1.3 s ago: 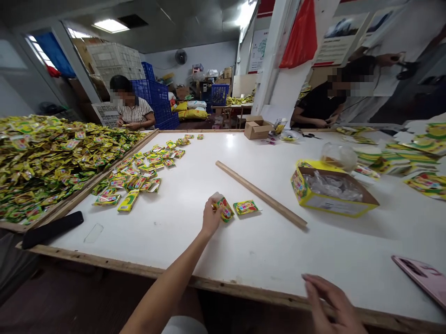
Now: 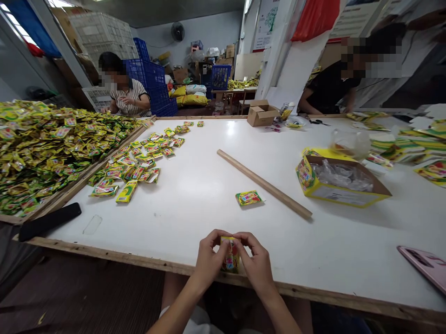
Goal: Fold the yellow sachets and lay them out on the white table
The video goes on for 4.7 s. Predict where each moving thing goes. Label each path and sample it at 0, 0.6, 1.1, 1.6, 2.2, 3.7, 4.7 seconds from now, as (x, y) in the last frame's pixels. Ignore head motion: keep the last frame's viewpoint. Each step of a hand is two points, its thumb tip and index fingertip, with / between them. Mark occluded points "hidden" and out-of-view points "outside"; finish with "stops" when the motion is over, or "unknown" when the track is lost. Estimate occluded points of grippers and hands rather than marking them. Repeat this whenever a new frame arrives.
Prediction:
yellow-green sachet: (248, 198) (248, 198) (248, 198) (251, 207) (227, 249) (222, 252) hidden
left hand: (230, 239)/(232, 238) (229, 241)/(231, 241) (245, 232)/(246, 220) (246, 219)/(242, 200) (222, 247)/(222, 230) (220, 238)/(221, 238) (177, 215)/(181, 210)

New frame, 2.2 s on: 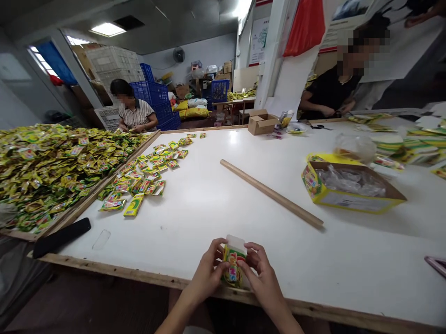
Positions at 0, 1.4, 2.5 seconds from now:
left hand: (230, 261)/(228, 243) (226, 251)/(227, 251) (182, 227)/(186, 222)
right hand: (240, 258)/(243, 246) (238, 251)/(233, 252) unknown

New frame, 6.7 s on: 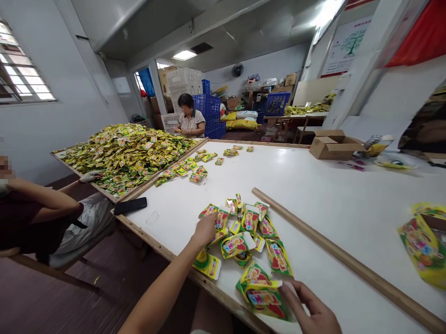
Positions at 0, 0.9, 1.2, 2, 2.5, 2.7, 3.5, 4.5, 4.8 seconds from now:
yellow-green sachet: hidden (286, 313) (289, 313) (289, 314) outside hidden hidden hidden hidden
yellow-green sachet: (236, 245) (236, 245) (236, 245) (236, 245) (236, 245) (241, 244) (294, 315) (286, 310) (286, 314)
left hand: (213, 226)/(219, 214) (285, 309)/(284, 285) (284, 304)/(292, 299) (291, 293)/(291, 289) (282, 293)/(286, 285) (243, 253)/(245, 235) (286, 308)/(288, 289) (284, 287)/(286, 285) (284, 292)/(288, 292)

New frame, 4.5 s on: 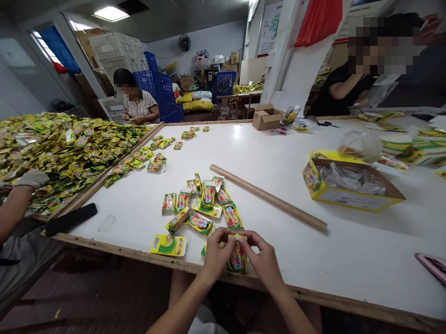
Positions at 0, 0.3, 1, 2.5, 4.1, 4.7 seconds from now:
yellow-green sachet: (207, 247) (207, 247) (221, 243) (226, 250) hidden hidden
yellow-green sachet: (178, 220) (178, 220) (178, 220) (178, 220) (212, 229) (229, 251)
left hand: (234, 238)/(236, 236) (235, 242)/(238, 240) (223, 251)/(216, 234) (229, 238)/(231, 237) (211, 228)/(201, 212) (227, 237)/(223, 227)

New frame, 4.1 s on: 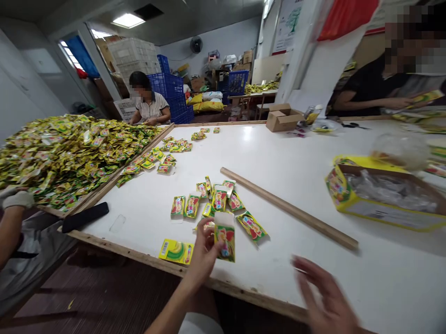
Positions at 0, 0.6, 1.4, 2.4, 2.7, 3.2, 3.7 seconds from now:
yellow-green sachet: (224, 239) (243, 264) (243, 265) hidden hidden hidden hidden
yellow-green sachet: (208, 227) (208, 227) (208, 227) (227, 255) (226, 251) (238, 265) (237, 266)
left hand: (223, 239)/(212, 219) (240, 249)/(236, 236) (243, 243)/(242, 245) (216, 256)/(234, 244) (212, 254)/(213, 241) (232, 256)/(229, 243) (233, 251)/(234, 243)
right hand: (286, 271)/(285, 256) (251, 247)/(248, 243) (249, 245)/(246, 247) (275, 273)/(272, 263) (233, 255)/(232, 248) (247, 261)/(246, 249) (247, 253)/(242, 245)

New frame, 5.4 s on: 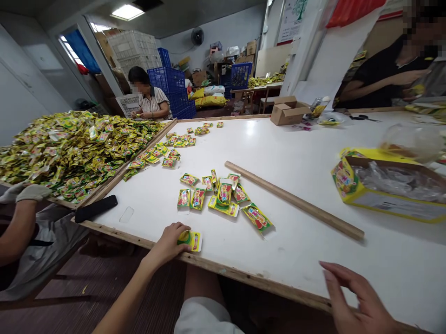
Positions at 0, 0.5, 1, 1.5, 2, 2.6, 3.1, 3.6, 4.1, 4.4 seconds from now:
yellow sachet with barcode: (188, 240) (224, 254) (239, 252) (236, 251) (236, 250) hidden hidden hidden hidden hidden
yellow-green sachet: (184, 199) (184, 199) (184, 199) (184, 199) (184, 199) (184, 199) (185, 200) (187, 201) (237, 247) (245, 252)
left hand: (188, 248)/(192, 232) (226, 228)/(230, 227) (238, 241)/(231, 229) (234, 240)/(235, 231) (235, 234)/(236, 234) (196, 209)/(188, 198) (184, 205)/(178, 204) (189, 203)/(181, 200) (238, 240)/(226, 225) (239, 245)/(235, 235)
right hand: (332, 278)/(328, 268) (240, 248)/(237, 236) (244, 243)/(249, 233) (245, 238)/(243, 232) (242, 233)/(241, 236) unknown

